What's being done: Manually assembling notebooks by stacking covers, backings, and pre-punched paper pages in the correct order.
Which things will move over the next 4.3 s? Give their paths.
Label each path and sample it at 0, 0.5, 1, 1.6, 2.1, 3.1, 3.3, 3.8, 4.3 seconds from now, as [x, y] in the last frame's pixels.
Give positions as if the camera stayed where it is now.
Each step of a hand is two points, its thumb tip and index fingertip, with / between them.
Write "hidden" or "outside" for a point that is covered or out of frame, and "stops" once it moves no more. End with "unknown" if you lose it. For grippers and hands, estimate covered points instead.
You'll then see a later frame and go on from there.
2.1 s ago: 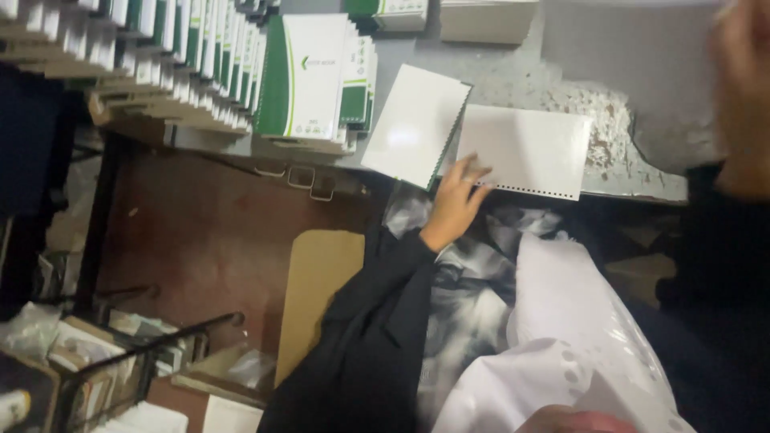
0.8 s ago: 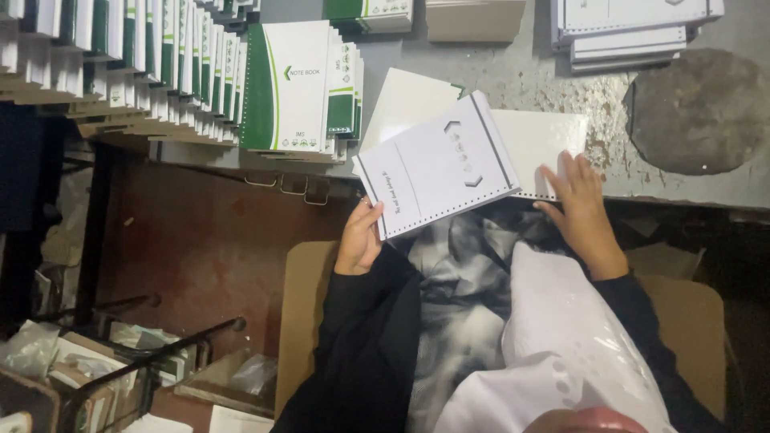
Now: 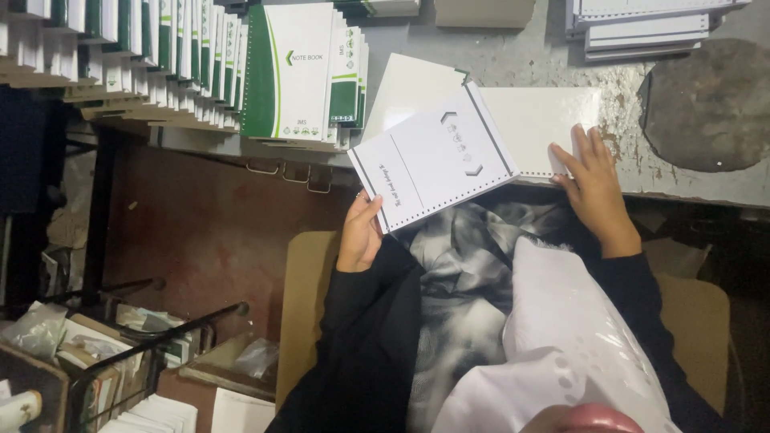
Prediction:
stack of punched white pages: [432, 159] [434, 156] [455, 167] [464, 193] [462, 198] [547, 144] stops
left hand: [378, 195]/[381, 180] [382, 193]/[383, 178] [394, 199]/[398, 184] [409, 206]/[410, 186] [414, 207]/[412, 189] [469, 142]/[471, 117] stops
right hand: [555, 177]/[549, 146] [555, 176]/[549, 148] [606, 159]/[599, 140] [523, 210]/[520, 183] [513, 216]/[516, 186] [595, 152]/[593, 147] [594, 156]/[590, 146] [594, 154]/[590, 155] [602, 169]/[591, 151]

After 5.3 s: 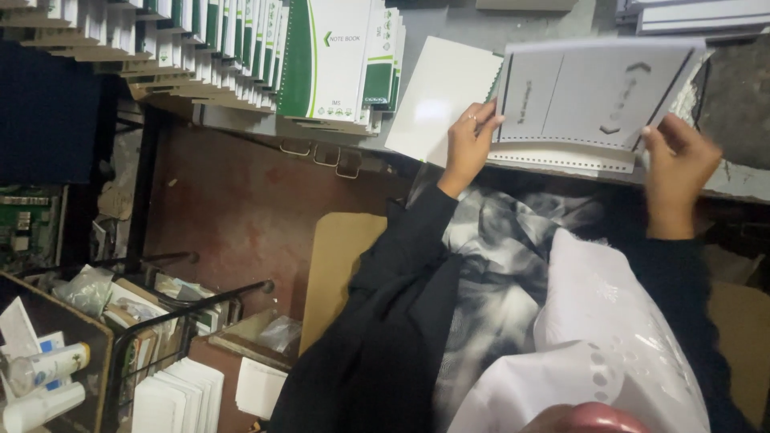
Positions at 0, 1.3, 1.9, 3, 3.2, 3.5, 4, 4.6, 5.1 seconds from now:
stack of punched white pages: [590, 96] [563, 118] [571, 114] [552, 122] [547, 116] [547, 116] [547, 116] [547, 116] hidden
green and white notebook front cover: [440, 99] [440, 99] [440, 99] [440, 99] [438, 101] [432, 97] [496, 94] [541, 159] [576, 121]
left hand: [500, 117]/[498, 100] [500, 124]/[495, 112] [503, 126]/[495, 113] [498, 128]/[487, 108] [477, 181]/[452, 118] [420, 167]/[429, 126] [457, 161]/[455, 148] [460, 168]/[457, 149] [488, 133]/[490, 112]
right hand: [644, 129]/[657, 132] [647, 133]/[649, 152] [644, 133]/[648, 165] [644, 134]/[643, 136] [645, 135]/[635, 156] [644, 131]/[637, 128] [509, 191]/[528, 159] [618, 158]/[628, 153] [639, 140]/[662, 114]

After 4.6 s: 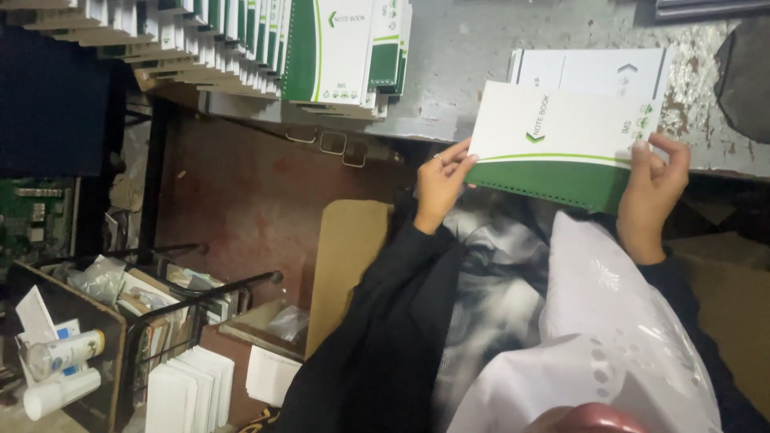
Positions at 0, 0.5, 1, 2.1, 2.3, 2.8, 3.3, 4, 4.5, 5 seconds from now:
stack of punched white pages: [590, 71] hidden hidden hidden hidden hidden hidden hidden hidden [549, 131]
green and white notebook front cover: [562, 147] [597, 105] [588, 96] [589, 98] [589, 98] [584, 99] [575, 124] [576, 139] [571, 153] [582, 134]
left hand: [474, 158]/[470, 139] [503, 121]/[505, 99] [505, 120]/[506, 97] [505, 121]/[506, 99] [506, 122]/[505, 99] [499, 130]/[463, 97] [492, 155]/[461, 123] [487, 156]/[496, 158] [495, 176]/[489, 155] [488, 129]/[487, 110]
right hand: [641, 146]/[653, 140] [663, 127]/[689, 98] [652, 108]/[674, 78] [659, 108]/[686, 77] [659, 107]/[686, 77] [676, 128]/[718, 106] [653, 167]/[698, 149] [651, 174]/[668, 175] [630, 184]/[652, 159] [643, 140]/[647, 149]

